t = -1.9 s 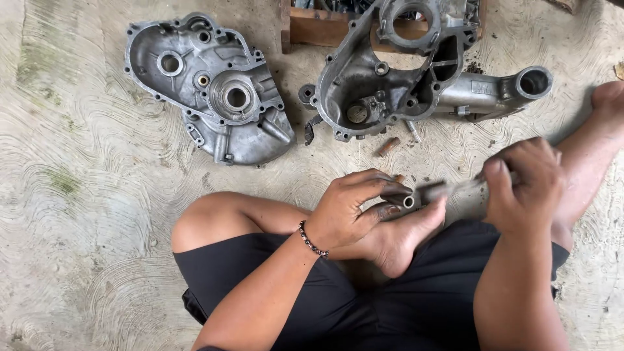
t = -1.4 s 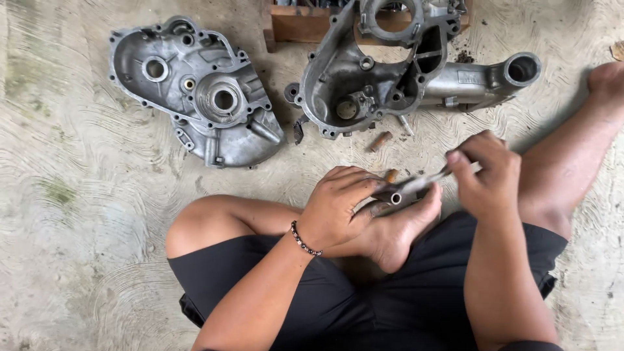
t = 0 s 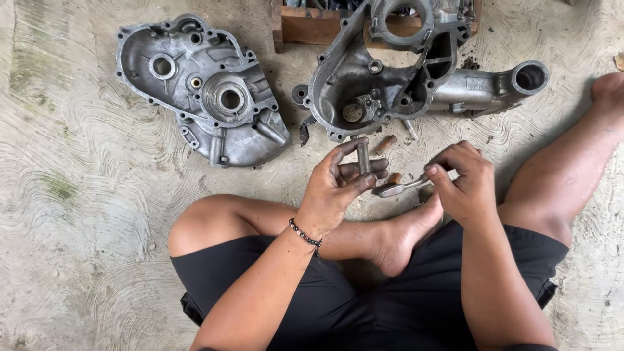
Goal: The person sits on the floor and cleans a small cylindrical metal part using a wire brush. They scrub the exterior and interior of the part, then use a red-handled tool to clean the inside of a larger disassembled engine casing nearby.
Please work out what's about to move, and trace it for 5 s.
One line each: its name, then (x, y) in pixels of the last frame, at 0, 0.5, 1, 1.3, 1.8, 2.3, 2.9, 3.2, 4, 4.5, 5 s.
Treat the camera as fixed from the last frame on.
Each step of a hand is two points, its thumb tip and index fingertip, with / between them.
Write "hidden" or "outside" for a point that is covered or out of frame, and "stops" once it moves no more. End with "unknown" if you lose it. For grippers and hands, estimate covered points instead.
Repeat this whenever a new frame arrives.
small cylindrical metal sleeve: (364, 159) (374, 174) (390, 193) (380, 185) (377, 196) (375, 192) (376, 193) (381, 196) (365, 160) (336, 135) (338, 138)
red-handled toothbrush: (432, 176) (436, 164) (431, 172) (427, 198) (411, 209) (401, 215) (422, 180) (425, 163) (404, 216) (482, 115) (418, 58)
left hand: (377, 178)/(370, 142) (373, 196)/(378, 158) (397, 210)/(393, 170) (391, 213)/(381, 170) (381, 221)/(382, 171) (372, 220)/(378, 172) (379, 219)/(380, 172) (385, 227)/(383, 169) (376, 185)/(365, 146) (353, 156)/(338, 128) (353, 156)/(332, 122)
right hand: (425, 165)/(429, 175) (431, 155)/(403, 177) (394, 190)/(389, 190) (414, 197)/(393, 198) (426, 206)/(402, 198) (416, 192)/(406, 201) (426, 175)/(412, 184) (427, 162)/(419, 175) (428, 243)/(414, 208) (482, 112)/(466, 117) (410, 59)/(428, 48)

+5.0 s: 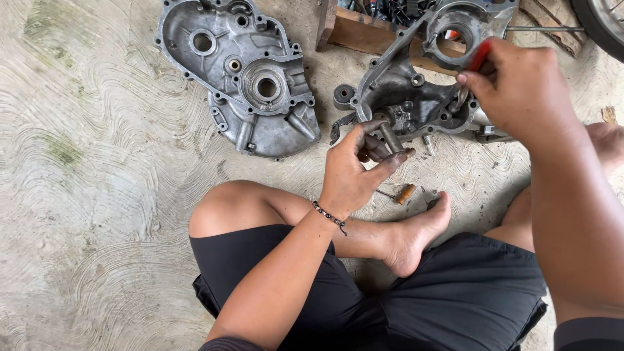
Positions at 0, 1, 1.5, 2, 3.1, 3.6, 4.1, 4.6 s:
small cylindrical metal sleeve: (391, 139) (400, 149) (401, 149) (402, 150) (402, 153) (405, 152) (408, 155) (411, 159)
red-handled toothbrush: (469, 78) (502, 78) (500, 61) (500, 91) (479, 104) (483, 109) (497, 153) (469, 153)
left hand: (405, 159)/(385, 124) (410, 169)/(395, 134) (411, 170)/(395, 135) (412, 171)/(399, 137) (411, 172)/(398, 138) (415, 171)/(401, 139) (417, 175)/(403, 141) (421, 177)/(404, 144)
right hand: (462, 77)/(480, 70) (494, 74)/(508, 72) (491, 60)/(513, 55) (504, 90)/(500, 82) (484, 110)/(475, 100) (493, 124)/(483, 113) (493, 162)/(496, 151) (464, 162)/(458, 154)

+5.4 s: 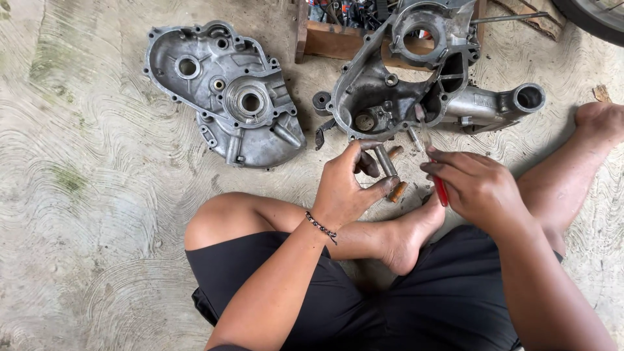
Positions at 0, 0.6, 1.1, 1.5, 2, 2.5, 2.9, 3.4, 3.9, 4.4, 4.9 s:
small cylindrical metal sleeve: (386, 162) (386, 163) (391, 170) (376, 166) (366, 162) (373, 164) (379, 165) (401, 172) outside outside outside
red-handled toothbrush: (432, 158) (428, 143) (465, 213) (437, 189) (415, 182) (390, 195) (391, 195) (415, 211) (592, 292) outside (609, 317)
left hand: (394, 181)/(381, 148) (398, 184)/(382, 152) (394, 189)/(390, 153) (373, 179)/(376, 153) (365, 170)/(371, 144) (373, 172)/(379, 145) (377, 175)/(381, 150) (397, 186)/(410, 159) outside outside outside
right hand: (435, 177)/(426, 169) (434, 162)/(424, 159) (496, 238)/(500, 234) (443, 213)/(447, 200) (440, 211)/(429, 199) (391, 218)/(382, 211) (386, 214)/(387, 205) (417, 234)/(413, 229) (566, 309)/(560, 289) outside/(597, 341) (589, 341)/(583, 316)

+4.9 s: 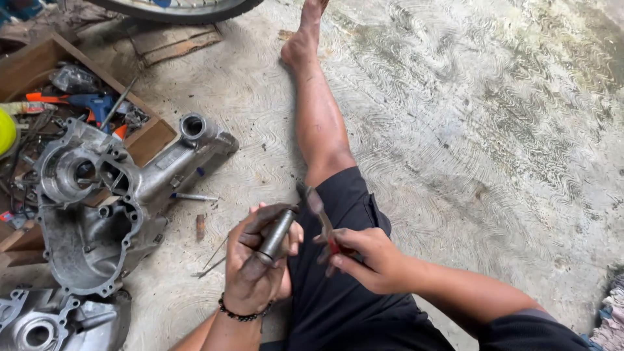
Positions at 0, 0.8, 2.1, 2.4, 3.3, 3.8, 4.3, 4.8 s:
small cylindrical metal sleeve: (277, 235) (142, 292) (67, 309) (67, 305) (60, 312) stops
red-handled toothbrush: (329, 234) (260, 266) (196, 179) (185, 139) (180, 126) (179, 123) (175, 105) (160, 130)
left hand: (269, 253)/(291, 206) (144, 315)/(145, 266) (69, 327)/(69, 292) (69, 321)/(67, 290) (64, 327)/(62, 295) stops
right hand: (330, 266)/(316, 252) (247, 266)/(240, 260) (215, 193)/(207, 183) (204, 151)/(191, 143) (188, 118)/(171, 121) (172, 123)/(187, 110) (174, 114)/(184, 98) (155, 133)/(166, 116)

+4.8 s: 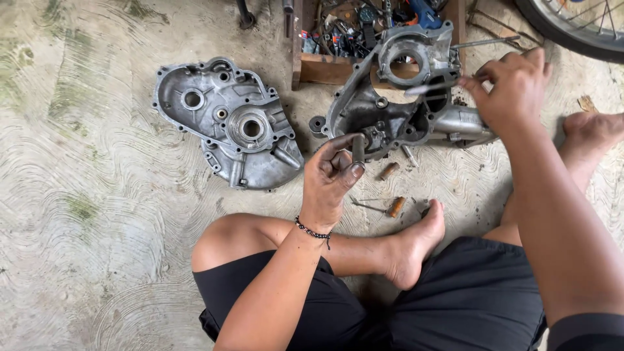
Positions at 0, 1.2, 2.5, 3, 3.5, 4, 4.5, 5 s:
red-handled toothbrush: (463, 83) (476, 90) (476, 70) (453, 93) (497, 50) (504, 26) (477, 58) (479, 83)
right hand: (461, 81)/(481, 78) (477, 83)/(498, 85) (478, 101)/(511, 80) (441, 93)/(480, 73) (480, 54)/(521, 47) (521, 29)/(533, 48) (501, 60)/(513, 64) (477, 77)/(526, 56)

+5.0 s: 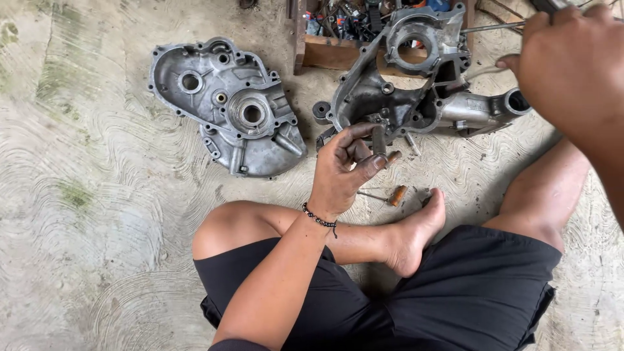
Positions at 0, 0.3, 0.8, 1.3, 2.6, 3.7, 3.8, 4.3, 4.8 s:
red-handled toothbrush: (497, 67) (450, 75) (436, 73) (458, 84) (459, 78) (436, 68) (437, 71) (557, 30) (440, 74)
right hand: (496, 61)/(549, 39) (486, 83)/(476, 67) (432, 84)/(442, 69) (458, 86)/(464, 79) (447, 57)/(478, 71) (425, 73)/(448, 68) (426, 73)/(449, 69) (610, 5)/(581, 22) (435, 72)/(446, 73)

